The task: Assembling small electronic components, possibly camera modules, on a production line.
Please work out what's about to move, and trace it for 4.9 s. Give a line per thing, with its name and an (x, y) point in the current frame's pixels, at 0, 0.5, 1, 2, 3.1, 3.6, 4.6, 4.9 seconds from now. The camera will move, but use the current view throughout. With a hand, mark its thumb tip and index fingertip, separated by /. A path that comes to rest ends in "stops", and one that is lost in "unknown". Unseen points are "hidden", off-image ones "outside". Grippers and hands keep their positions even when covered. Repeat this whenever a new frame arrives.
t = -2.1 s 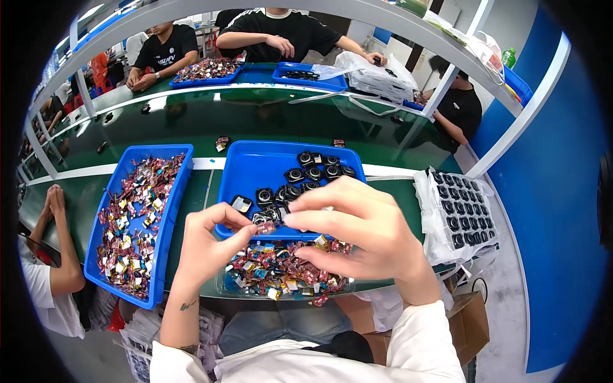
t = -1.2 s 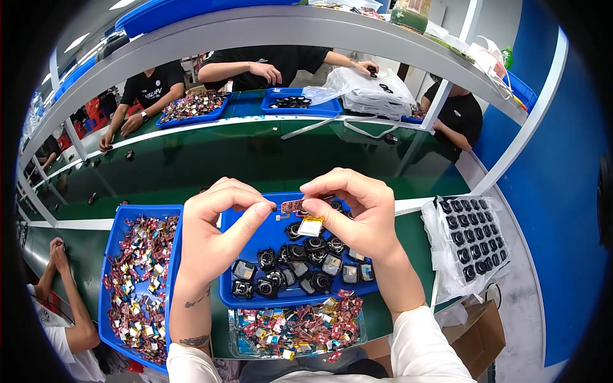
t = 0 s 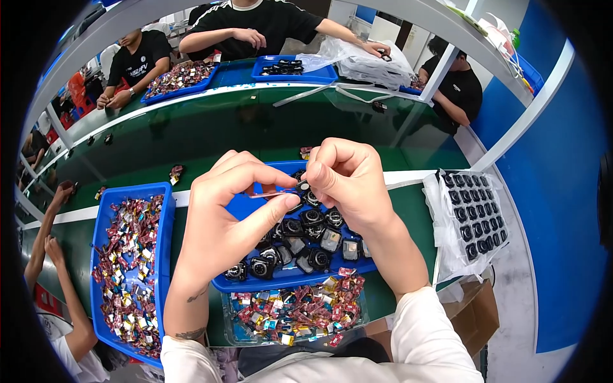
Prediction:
red circuit board with battery: (273, 192) (260, 189) (250, 181) (274, 196) (239, 182) (240, 180) (252, 184) (268, 181)
black plastic housing: hidden hidden hidden hidden (294, 209) (288, 174) (288, 183) (291, 169)
left hand: (289, 196)/(285, 187) (283, 191)/(280, 186) (271, 184)/(269, 181) (281, 198)/(280, 189) (258, 184)/(254, 180) (263, 179)/(263, 178) (271, 177)/(267, 175) (277, 178)/(274, 169)
right hand: (307, 169)/(314, 181) (303, 156)/(305, 182) (301, 166)/(297, 166) (302, 172)/(313, 161) (303, 238)/(294, 219) (285, 171)/(275, 149) (286, 178)/(272, 159) (294, 167)/(285, 150)

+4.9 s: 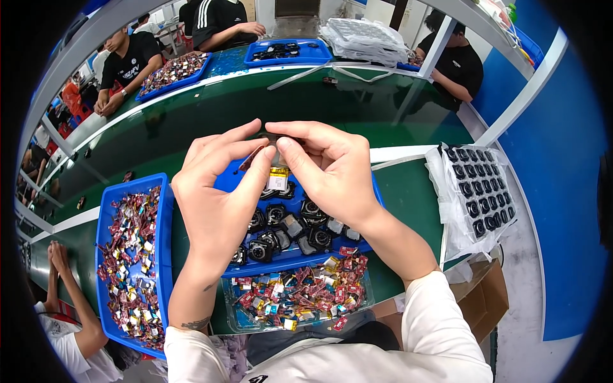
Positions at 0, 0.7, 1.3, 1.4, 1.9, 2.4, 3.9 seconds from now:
red circuit board with battery: (253, 157) (277, 145) (335, 109) (343, 123) (295, 139) stops
black plastic housing: (277, 144) (287, 143) (337, 107) (345, 121) (294, 139) stops
red circuit board with battery: hidden hidden hidden hidden hidden (265, 293) (255, 162)
left hand: (264, 154)/(260, 145) (268, 148)/(268, 147) (212, 115)/(218, 120) (204, 111)/(214, 121) (203, 107)/(212, 131) (250, 133)/(248, 141) (262, 174)/(245, 173)
right hand: (282, 142)/(272, 126) (287, 146)/(280, 124) (339, 103)/(338, 99) (346, 114)/(345, 112) (275, 198)/(273, 189) (275, 291)/(267, 283) (322, 151)/(328, 143)

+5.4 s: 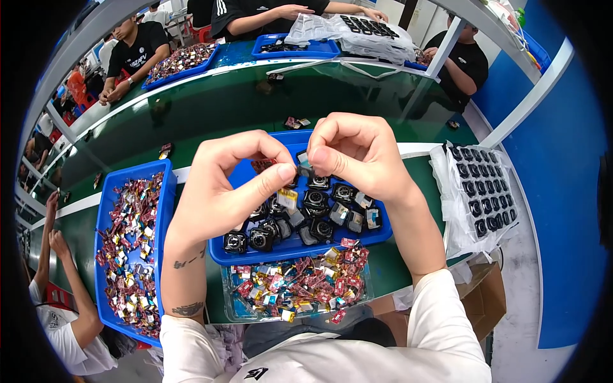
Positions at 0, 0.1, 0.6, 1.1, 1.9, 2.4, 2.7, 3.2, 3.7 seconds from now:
red circuit board with battery: (263, 166) (253, 157) (240, 148) (249, 157) (255, 157) (292, 133) (297, 141) (294, 138) (355, 121)
black plastic housing: (295, 216) (295, 216) (294, 211) (290, 147) (292, 149) (300, 129) (308, 141) (297, 140) (358, 120)
left hand: (291, 170)/(287, 171) (280, 163)/(276, 163) (269, 150)/(268, 149) (273, 145)/(271, 148) (278, 145)/(277, 142) (282, 147)/(279, 143) (289, 147)/(289, 146) (277, 140)/(260, 139) (212, 98)/(208, 129)
right hand: (310, 153)/(313, 156) (307, 144)/(318, 150) (298, 212)/(287, 199) (290, 152)/(284, 132) (294, 145)/(287, 133) (307, 126)/(305, 116) (304, 137)/(306, 127) (299, 138)/(301, 120) (355, 113)/(357, 114)

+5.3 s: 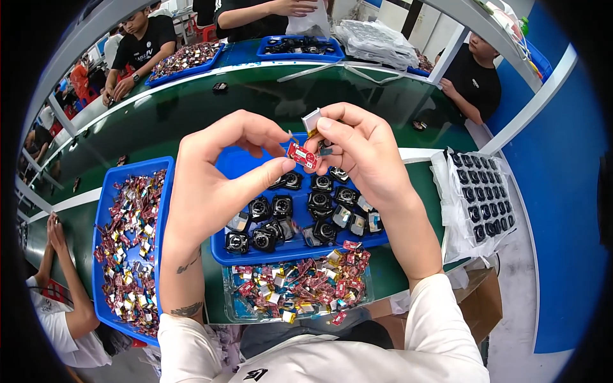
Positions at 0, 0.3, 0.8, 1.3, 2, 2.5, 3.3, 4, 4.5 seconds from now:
red circuit board with battery: (303, 156) (295, 144) (296, 140) (274, 148) (263, 162) (266, 168) (265, 164) (235, 136) (262, 150)
black plastic housing: (274, 230) (274, 230) (274, 230) (274, 230) (274, 230) (274, 230) (270, 236) (285, 161) (289, 152)
left hand: (286, 163)/(280, 143) (280, 157)/(280, 145) (273, 142)/(270, 139) (281, 156)/(273, 140) (290, 165)/(286, 164) (289, 172)/(284, 172) (285, 167)/(279, 162) (253, 124)/(252, 128) (274, 147)/(268, 144)
right hand: (324, 118)/(308, 117) (303, 144)/(292, 121) (307, 140)/(302, 136) (314, 139)/(310, 135) (305, 145)/(303, 154) (296, 156)/(299, 163) (280, 241)/(269, 229) (288, 153)/(285, 136) (291, 152)/(288, 132)

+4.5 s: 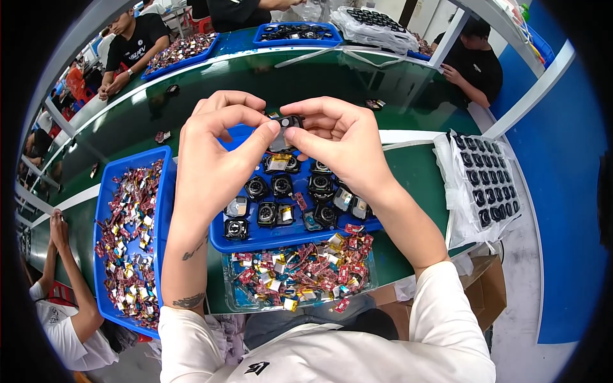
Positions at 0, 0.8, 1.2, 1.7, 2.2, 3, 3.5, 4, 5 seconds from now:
red circuit board with battery: (259, 132) (263, 134) (284, 127) (292, 113) (296, 118) (296, 117) (308, 122) (402, 110) (379, 116)
black plastic housing: (285, 132) (288, 132) (298, 117) (309, 110) (309, 116) (295, 117) (309, 122) (404, 108) (377, 114)
left hand: (271, 129)/(265, 126) (273, 129)/(270, 125) (287, 128)/(285, 120) (291, 127)/(281, 131) (290, 125)/(284, 137) (287, 126)/(281, 137) (289, 126)/(276, 130) (253, 97)/(253, 109) (253, 94)/(254, 98)
right hand: (289, 133)/(285, 113) (287, 132)/(286, 112) (304, 118)/(300, 106) (320, 103)/(319, 91) (315, 109)/(309, 94) (303, 127)/(307, 113) (316, 124)/(317, 111) (405, 104)/(409, 107) (295, 232)/(264, 204)

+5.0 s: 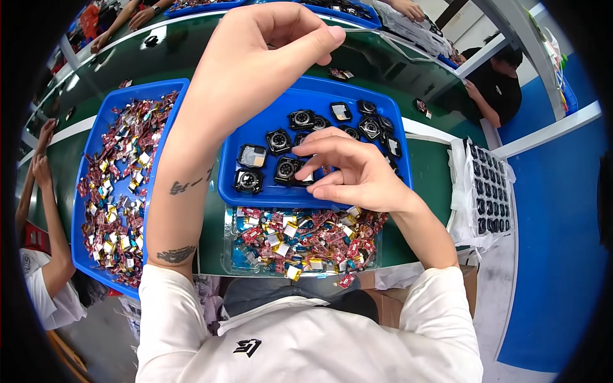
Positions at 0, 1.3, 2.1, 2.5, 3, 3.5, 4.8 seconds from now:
red circuit board with battery: (325, 168) (334, 103) (338, 91) (311, 85) (317, 88) (292, 60) (297, 79)
black plastic housing: hidden hidden hidden hidden hidden (335, 131) (354, 80)
left hand: (339, 37)/(328, 43) (332, 90)/(327, 89) (340, 88)/(329, 81) (347, 99)/(346, 88) (357, 99)/(354, 97) (345, 69)/(340, 68) (337, 75)/(337, 76)
right hand: (322, 195)/(296, 158) (341, 111)/(339, 102) (370, 105)/(364, 87) (369, 93)/(367, 80) (379, 90)/(371, 107) (326, 155)/(311, 135) (351, 81)/(356, 63)

